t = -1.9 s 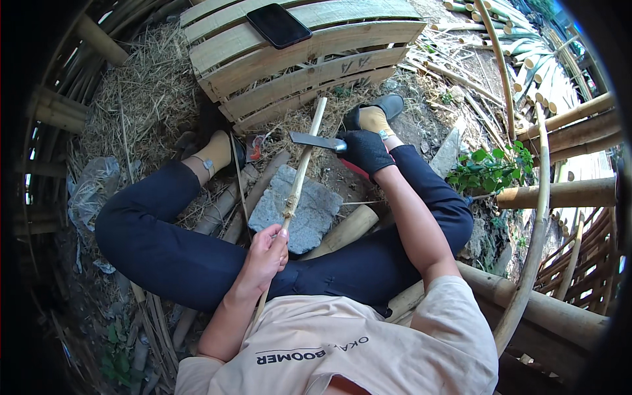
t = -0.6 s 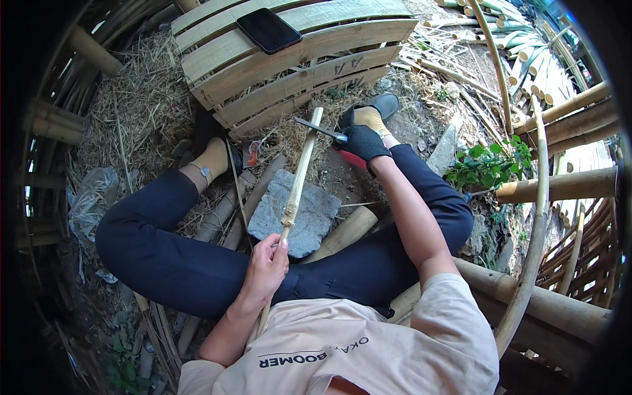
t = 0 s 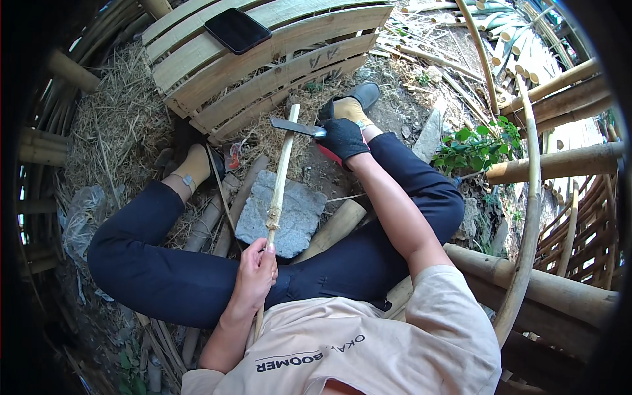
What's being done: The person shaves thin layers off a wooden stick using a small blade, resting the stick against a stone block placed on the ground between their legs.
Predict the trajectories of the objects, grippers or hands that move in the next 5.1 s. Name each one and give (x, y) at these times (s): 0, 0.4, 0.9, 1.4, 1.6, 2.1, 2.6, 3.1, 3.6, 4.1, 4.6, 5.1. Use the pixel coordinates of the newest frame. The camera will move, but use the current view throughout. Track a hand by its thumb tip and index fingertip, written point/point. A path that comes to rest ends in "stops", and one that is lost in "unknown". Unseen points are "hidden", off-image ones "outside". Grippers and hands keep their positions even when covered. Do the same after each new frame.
pale bamboo stick: (273, 219) (271, 220) (275, 224) (275, 223) (273, 220) (275, 223) (274, 219) (273, 226) (273, 220) (274, 222) (260, 218) (266, 221)
right hand: (320, 137)/(321, 136) (310, 140)/(312, 136) (321, 139)/(325, 136) (320, 140)/(325, 138) (316, 140)/(321, 138) (320, 139)/(324, 137) (316, 137)/(322, 135) (319, 136)/(324, 133) (316, 135)/(320, 132) (318, 143)/(323, 139) (310, 145)/(319, 136) (311, 141)/(317, 139)

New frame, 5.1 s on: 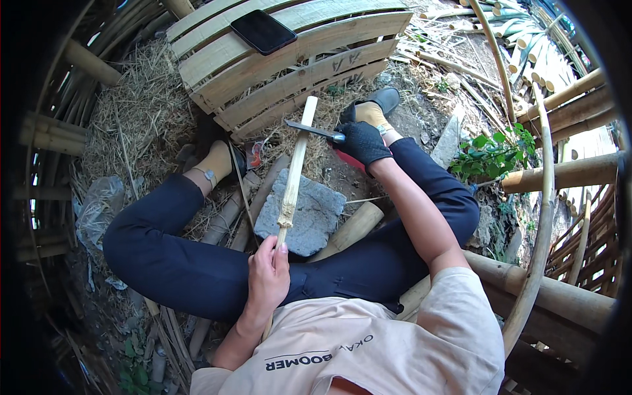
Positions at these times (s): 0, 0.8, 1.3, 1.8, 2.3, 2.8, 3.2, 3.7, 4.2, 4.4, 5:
pale bamboo stick: (285, 218) (282, 215) (290, 214) (283, 214) (278, 202) (275, 209) (280, 211) (276, 212) (271, 212) (269, 211) (279, 216)
small steel knife: (326, 133) (318, 137) (322, 130) (317, 147) (304, 169) (299, 164) (302, 171) (300, 184) (291, 186) (300, 159) (304, 161)
left hand: (284, 244)/(283, 250) (283, 241)/(285, 250) (290, 248)/(291, 258) (280, 235)/(283, 245) (277, 213)/(282, 225) (276, 218)/(281, 230) (281, 218)/(284, 230) unknown
right hand: (332, 142)/(338, 141) (329, 145)/(332, 144) (335, 138)/(338, 136) (323, 157)/(330, 153) (314, 181)/(321, 174) (317, 171)/(319, 168) (315, 184)/(322, 177) (313, 198)/(316, 191) (308, 185)/(311, 183) (317, 170)/(320, 168) (318, 170)/(321, 167)

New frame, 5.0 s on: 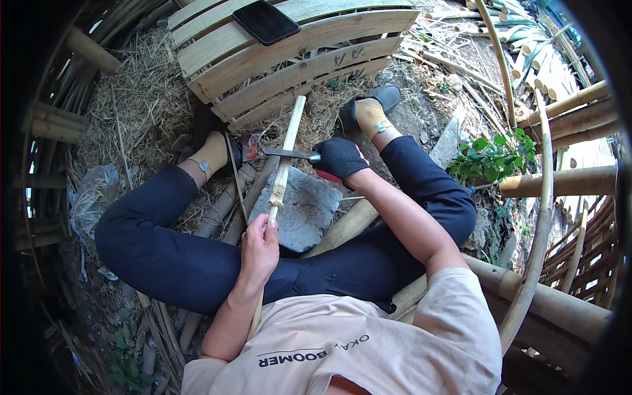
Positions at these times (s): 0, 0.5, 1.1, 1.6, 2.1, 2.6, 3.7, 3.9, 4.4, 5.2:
pale bamboo stick: (274, 210) (274, 207) (282, 213) (279, 213) (284, 212) (286, 221) (277, 213) (281, 212) (278, 213) (283, 213)
small steel knife: (301, 155) (317, 140) (326, 133) (314, 139) (328, 129) (322, 132) (311, 141) (323, 133) stops
left hand: (274, 219)/(276, 227) (275, 221)/(279, 231) (280, 225)/(282, 236) (279, 225)/(281, 238) (283, 228)/(286, 239) (281, 239)/(282, 247) (278, 233)/(281, 245) (280, 232)/(281, 243) (277, 235)/(279, 245) (284, 237)/(284, 248)
right hand: (315, 165)/(318, 162) (325, 153)/(328, 150) (330, 146)/(334, 145) (325, 148)/(333, 146) (338, 140)/(340, 140) (328, 146)/(335, 145) (325, 149)/(330, 148) (331, 146)/(335, 146) (329, 141)/(334, 139) (335, 140)/(338, 137)

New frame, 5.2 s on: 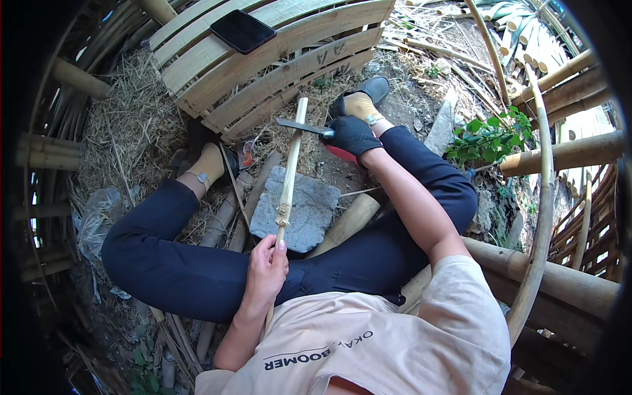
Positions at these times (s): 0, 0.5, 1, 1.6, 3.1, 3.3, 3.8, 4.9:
small steel knife: (315, 129) (327, 113) (317, 125) (318, 120) (316, 133) (304, 151) (296, 163) (297, 164)
left hand: (286, 239)/(287, 250) (285, 248)/(288, 256) (288, 249)/(291, 255) (282, 249)/(284, 260) (272, 227)/(278, 240) (273, 225)/(279, 236) (273, 229)/(279, 240) (283, 227)/(286, 237)
right hand: (328, 138)/(331, 135) (334, 128)/(340, 126) (326, 135)/(333, 135) (328, 132)/(335, 132) (325, 144)/(330, 142) (319, 161)/(324, 157) (312, 172)/(315, 168) (317, 182)/(314, 166)

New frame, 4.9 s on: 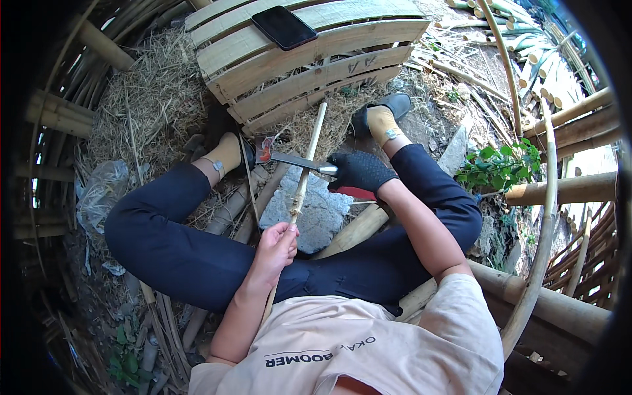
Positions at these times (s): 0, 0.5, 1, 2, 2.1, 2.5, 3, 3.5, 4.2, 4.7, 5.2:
small steel knife: (315, 166) (336, 162) (350, 140) (337, 147) (333, 148) (319, 160) (310, 169) (323, 150) (332, 140) (312, 160) (316, 156)
left hand: (295, 225)/(296, 235) (294, 224)/(297, 235) (293, 224)/(306, 227) (292, 218)/(288, 238) (288, 214)/(286, 234) (287, 215)/(290, 233) (283, 216)/(284, 234) stops
right hand: (332, 187)/(331, 171) (361, 166)/(361, 161) (363, 158)/(373, 146) (350, 163)/(362, 154) (345, 165)/(357, 156) (335, 174)/(340, 165) (325, 176)/(327, 173) (337, 160)/(339, 158) (343, 147)/(346, 148) (332, 162)/(332, 162) (333, 157)/(334, 158)

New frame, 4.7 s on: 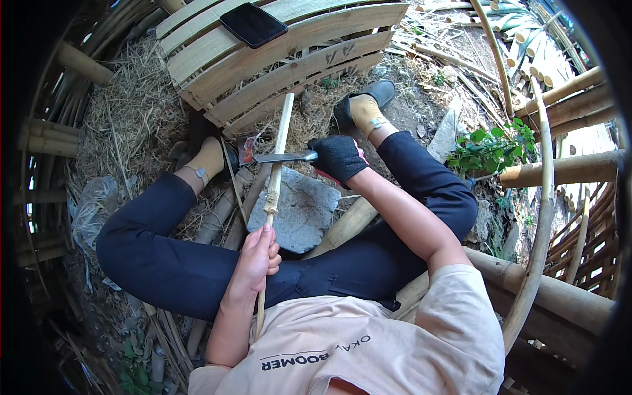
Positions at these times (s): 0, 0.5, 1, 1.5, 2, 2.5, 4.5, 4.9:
pale bamboo stick: (270, 213) (270, 212) (270, 213) (273, 217) (276, 214) (277, 214) (278, 212) (285, 215)
small steel knife: (296, 157) (300, 153) (299, 154) (300, 155) (310, 139) (312, 142) (314, 135) (327, 125)
left hand: (267, 221)/(270, 242) (267, 222)/(270, 240) (268, 221)/(271, 241) (271, 223)/(274, 241) (272, 224)/(275, 243) (274, 226)/(277, 245) (275, 226)/(278, 245) (281, 230)/(282, 248)
right hand: (316, 158)/(317, 157) (318, 152)/(319, 153) (315, 157)/(316, 156) (319, 156)/(319, 156) (324, 145)/(328, 145) (326, 147)/(330, 147) (327, 138)/(330, 139) (335, 135)/(338, 133)

